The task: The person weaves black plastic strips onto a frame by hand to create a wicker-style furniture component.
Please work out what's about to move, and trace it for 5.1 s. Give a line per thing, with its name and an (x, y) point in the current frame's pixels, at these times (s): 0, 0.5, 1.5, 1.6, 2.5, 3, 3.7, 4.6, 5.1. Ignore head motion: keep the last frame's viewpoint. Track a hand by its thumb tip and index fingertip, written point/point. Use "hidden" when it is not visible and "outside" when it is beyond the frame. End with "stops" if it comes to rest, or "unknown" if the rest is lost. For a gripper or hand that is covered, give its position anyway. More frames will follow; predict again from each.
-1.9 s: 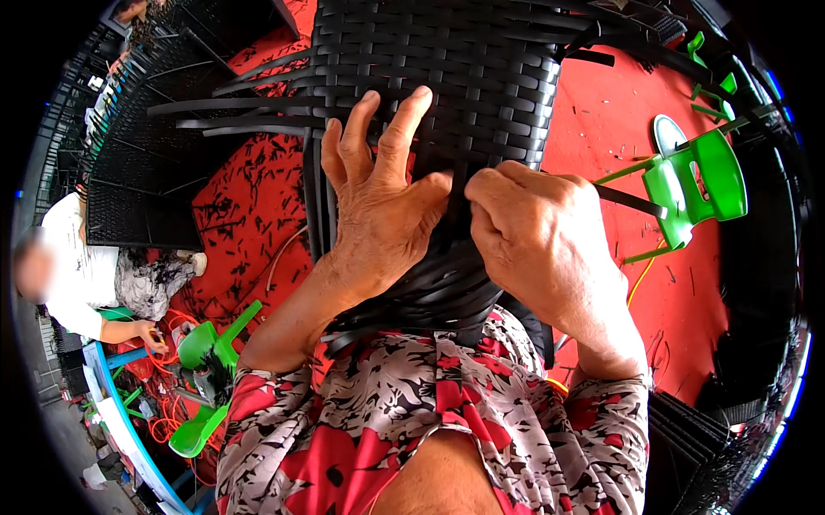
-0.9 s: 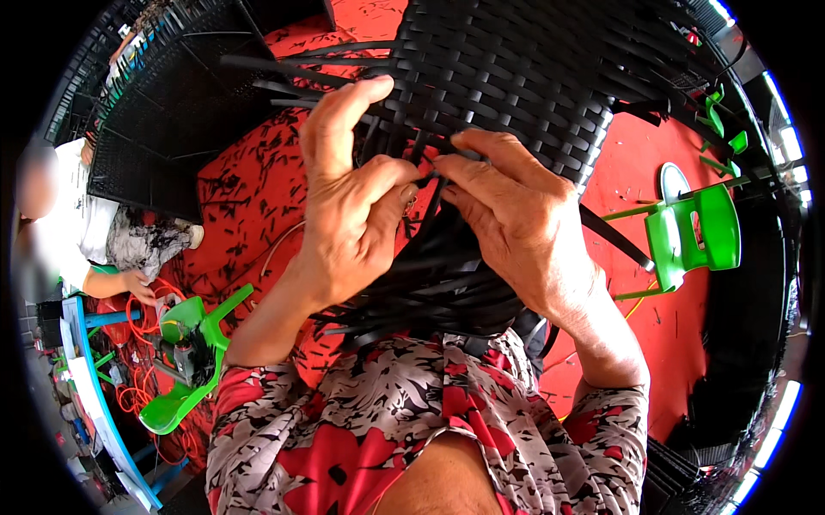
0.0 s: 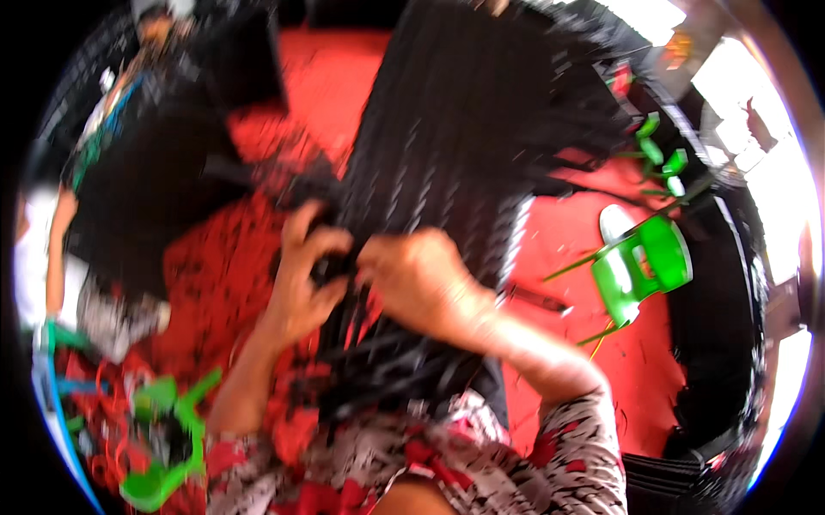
black woven wicker panel: (432, 180) (444, 139) (445, 142) (445, 142) (449, 136) (437, 147) (448, 135) stops
black plastic weaving strip: (355, 264) (350, 244) (345, 242) (345, 243) (347, 249) (388, 259) (394, 264) stops
left hand: (342, 273)/(344, 240) (335, 268)/(338, 253) (327, 266)/(317, 260) (327, 267)/(317, 260) (336, 261)/(324, 257) (325, 258)/(319, 258) (330, 259)/(322, 263) stops
right hand: (371, 273)/(372, 267) (359, 270)/(363, 262) (356, 271)/(362, 261) (356, 271)/(362, 261) (359, 269)/(367, 260) (434, 189)/(462, 129) (432, 194)/(462, 145) stops

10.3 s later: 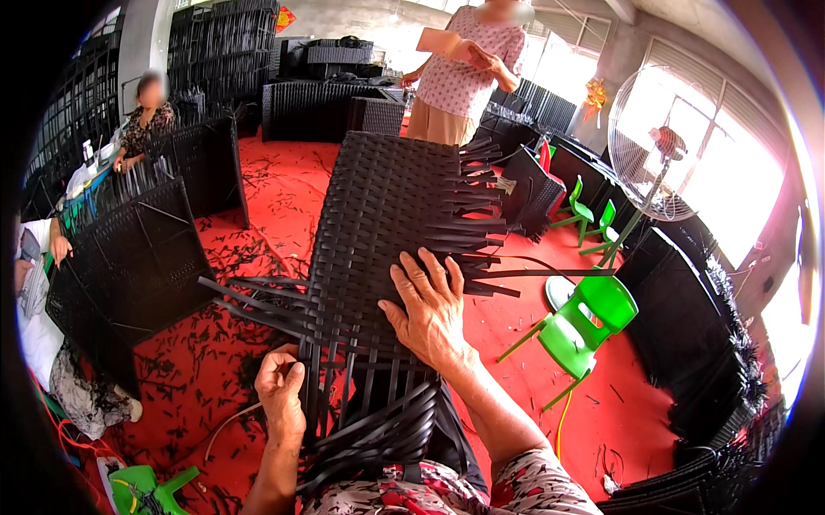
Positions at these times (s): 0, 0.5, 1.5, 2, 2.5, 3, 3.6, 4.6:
black woven wicker panel: (384, 250) (385, 250) (386, 250) (387, 249) (372, 293) (375, 321) stops
black plastic weaving strip: (348, 363) (348, 363) (351, 365) (350, 365) (351, 355) (355, 352) (328, 349) (320, 346)
left hand: (302, 365)/(295, 363) (302, 364)/(296, 365) (304, 365)/(297, 365) (303, 366)/(297, 366) (306, 359)/(300, 360) (270, 334)/(267, 329) (189, 279)/(190, 276) (283, 325)/(285, 329)
right hand: (384, 303)/(396, 268) (384, 304)/(397, 270) (386, 303)/(399, 270) (386, 305)/(399, 271) (396, 294)/(406, 262) (458, 339)/(458, 330) (453, 374)/(455, 361) (448, 358)/(448, 353)

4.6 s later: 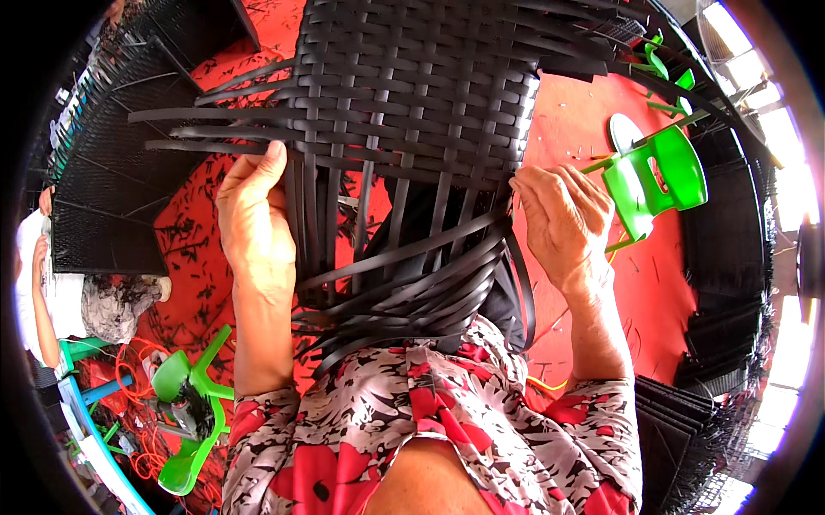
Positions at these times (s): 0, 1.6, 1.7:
black woven wicker panel: (406, 116) (361, 84) (350, 90)
black plastic weaving strip: (329, 161) (273, 153) (265, 156)
left hand: (272, 142)/(276, 147) (199, 159)/(202, 151) (190, 158)/(195, 147)
right hand: (521, 185)/(526, 179) (309, 132)/(291, 115) (278, 132)/(259, 118)

